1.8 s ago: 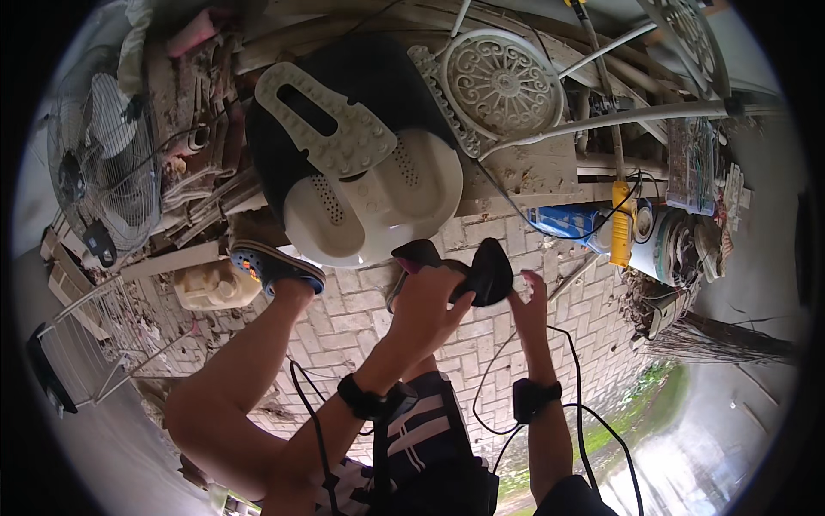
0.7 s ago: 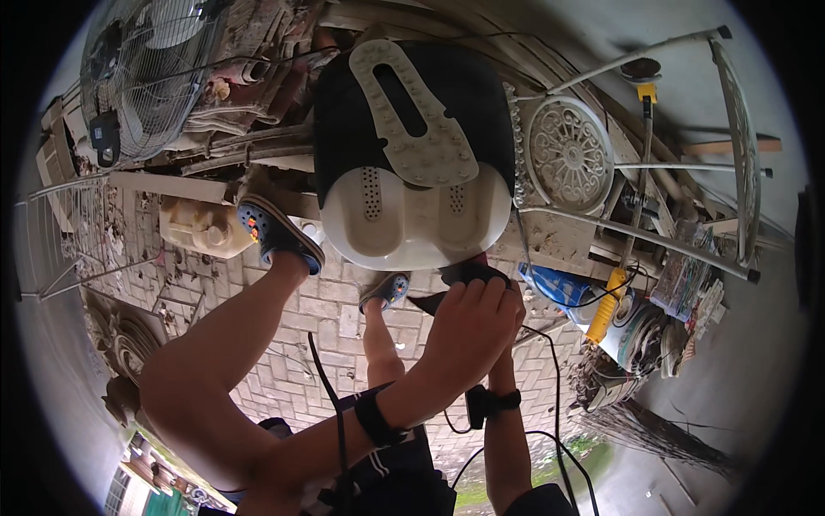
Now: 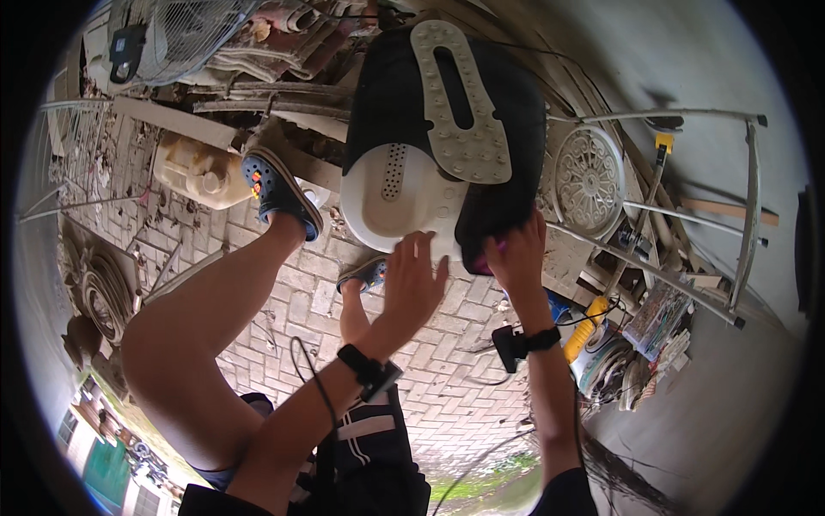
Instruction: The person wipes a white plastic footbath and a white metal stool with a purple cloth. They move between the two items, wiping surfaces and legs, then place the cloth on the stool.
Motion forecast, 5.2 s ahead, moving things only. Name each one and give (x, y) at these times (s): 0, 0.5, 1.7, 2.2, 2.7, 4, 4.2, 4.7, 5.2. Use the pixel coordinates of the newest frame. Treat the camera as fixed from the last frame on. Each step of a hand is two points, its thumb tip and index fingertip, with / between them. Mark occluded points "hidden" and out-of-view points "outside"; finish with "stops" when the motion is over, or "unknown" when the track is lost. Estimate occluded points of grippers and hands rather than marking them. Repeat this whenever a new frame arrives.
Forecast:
purple and black cloth: (490, 230) (486, 230) (448, 330) (447, 294) (473, 277) (437, 236) (436, 259) (445, 228) (435, 281)
left hand: (449, 261)/(440, 236) (399, 252)/(392, 222) (405, 259)/(407, 231) (430, 319)/(432, 284) (468, 297)/(455, 267) (452, 246)/(443, 223) (445, 268)/(435, 237) (454, 238)/(452, 221) (439, 310)/(442, 275)
right hand: (486, 237)/(499, 227) (487, 235)/(498, 219) (455, 333)/(464, 314) (448, 340)/(465, 319) (471, 323)/(462, 302) (384, 262)/(400, 236) (384, 271)/(399, 242) (366, 259)/(396, 236) (417, 310)/(412, 289)

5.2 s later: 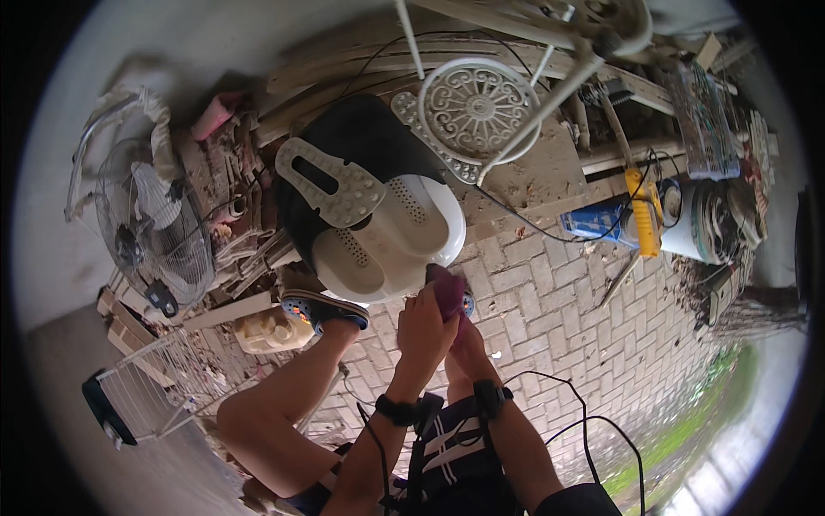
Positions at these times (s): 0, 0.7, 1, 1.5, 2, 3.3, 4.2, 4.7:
purple and black cloth: (447, 292) (397, 233) (389, 224) (404, 234) (409, 262) (447, 328) (382, 279) (384, 295)
grey studded plastic massage insert: (331, 183) (323, 176) (315, 171) (314, 169) (316, 169) (320, 163) (318, 164) (322, 158)
left hand: (455, 313)/(437, 286) (362, 230)/(349, 188) (357, 209)/(334, 166) (350, 199)/(325, 158) (342, 199)/(327, 170) (347, 194)/(331, 167) (347, 199)/(328, 165) (349, 188)/(336, 157)
right hand: (455, 321)/(448, 308) (408, 247)/(412, 219) (382, 250)/(377, 219) (407, 259)/(398, 234) (420, 291)/(404, 278) (449, 335)/(445, 320) (385, 294)/(378, 262) (389, 308)/(392, 282)

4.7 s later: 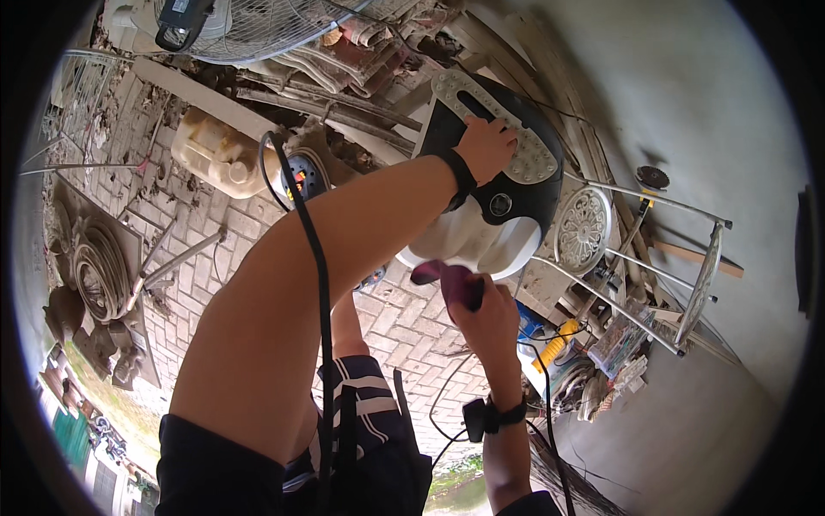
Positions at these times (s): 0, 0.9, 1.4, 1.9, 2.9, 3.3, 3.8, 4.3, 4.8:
purple and black cloth: (451, 281) (439, 305) (481, 301) (436, 232) (429, 297) (409, 270) (422, 246) (444, 325) (468, 302)
grey studded plastic massage insert: (498, 126) (494, 127) (502, 130) (504, 132) (493, 125) (494, 126) (496, 126) (485, 130) (460, 145)
left hand: (488, 170)/(509, 144) (479, 171)/(508, 138) (474, 165)/(508, 134) (475, 164)/(510, 133) (477, 172)/(511, 137) (480, 174)/(509, 138) (480, 173)/(509, 138) (473, 172)/(499, 148) (443, 183)/(470, 164)
right hand: (449, 296)/(466, 279) (441, 324)/(454, 317) (489, 321)/(499, 307) (424, 247)/(427, 230) (454, 277)/(448, 274) (406, 243)/(413, 242) (434, 219)/(420, 216) (479, 336)/(460, 322) (466, 330)/(469, 325)

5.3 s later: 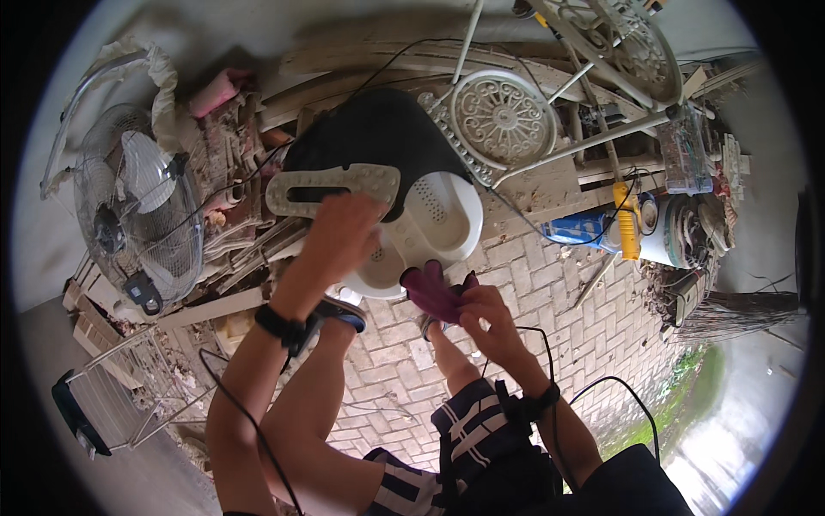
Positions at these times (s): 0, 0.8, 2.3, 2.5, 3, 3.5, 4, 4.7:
purple and black cloth: (436, 292) (444, 300) (414, 272) (397, 273) (376, 273) (388, 274) (367, 279) (270, 186)
grey studded plastic massage insert: (335, 191) (336, 192) (336, 192) (336, 192) (336, 192) (336, 192) (336, 192) (433, 155)
left hand: (377, 244)/(384, 219) (420, 321)/(416, 302) (364, 282)/(367, 277) (361, 283)/(362, 274) (360, 286)/(363, 284) (355, 293)/(354, 282) (366, 291)/(370, 273) (297, 218)/(295, 196)
right hand: (461, 320)/(459, 314) (467, 331)/(463, 322) (402, 294)/(403, 278) (387, 289)/(395, 279) (362, 251)/(364, 244) (393, 288)/(397, 277) (411, 279)/(409, 257) (440, 214)/(472, 174)

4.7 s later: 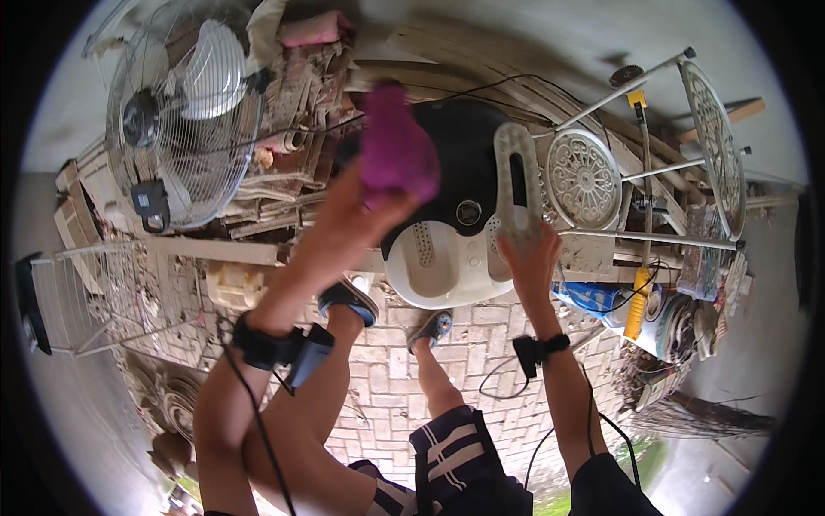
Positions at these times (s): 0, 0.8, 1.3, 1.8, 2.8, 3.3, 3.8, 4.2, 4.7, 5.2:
purple and black cloth: (394, 152) (437, 210) (381, 125) (434, 171) (476, 146) (482, 116) (513, 186) (377, 127) (293, 249) (301, 479)
grey studded plastic massage insert: (518, 187) (513, 221) (513, 225) (510, 226) (524, 254) (520, 251) (518, 248) (520, 264) (507, 243) (509, 242)
left hand: (418, 201)/(413, 175) (432, 224)/(386, 176) (380, 113)/(354, 122) (429, 185)/(407, 164) (464, 160)/(456, 131) (482, 106)/(461, 99) (506, 192)/(505, 154) (374, 133)/(359, 116) (269, 255)/(276, 245) (305, 489)/(299, 473)
right hand: (501, 244)/(543, 219) (489, 253)/(537, 243) (488, 256)/(534, 248) (486, 256)/(532, 246) (475, 279)/(525, 275) (472, 270)/(518, 278) (468, 267)/(517, 275) (483, 304)/(529, 288) (490, 271)/(528, 237) (456, 352)/(463, 346)

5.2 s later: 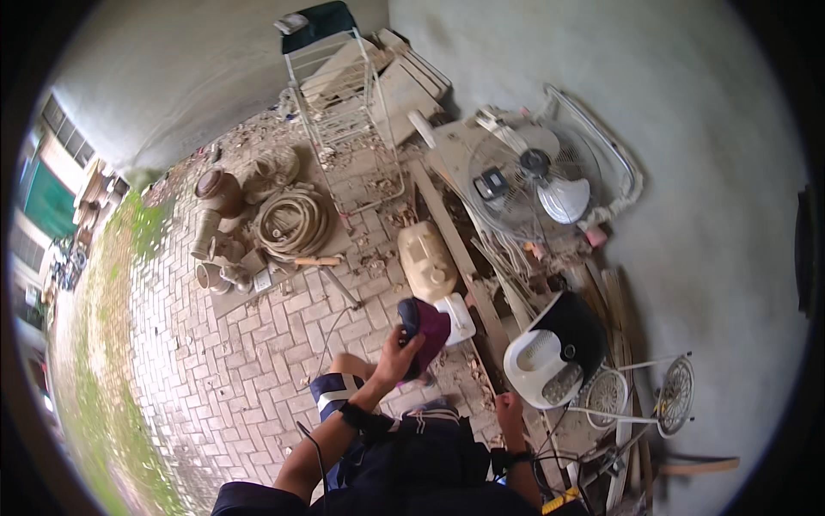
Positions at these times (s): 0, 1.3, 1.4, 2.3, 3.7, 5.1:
purple and black cloth: (423, 333) outside outside outside (674, 402) (673, 399)
left hand: (423, 337)/(418, 331) outside outside (463, 504)/(473, 488) (646, 416)/(631, 420) (655, 410)/(641, 410)
right hand: (498, 396)/(502, 398) outside outside outside (654, 428)/(672, 411) (657, 406)/(675, 397)

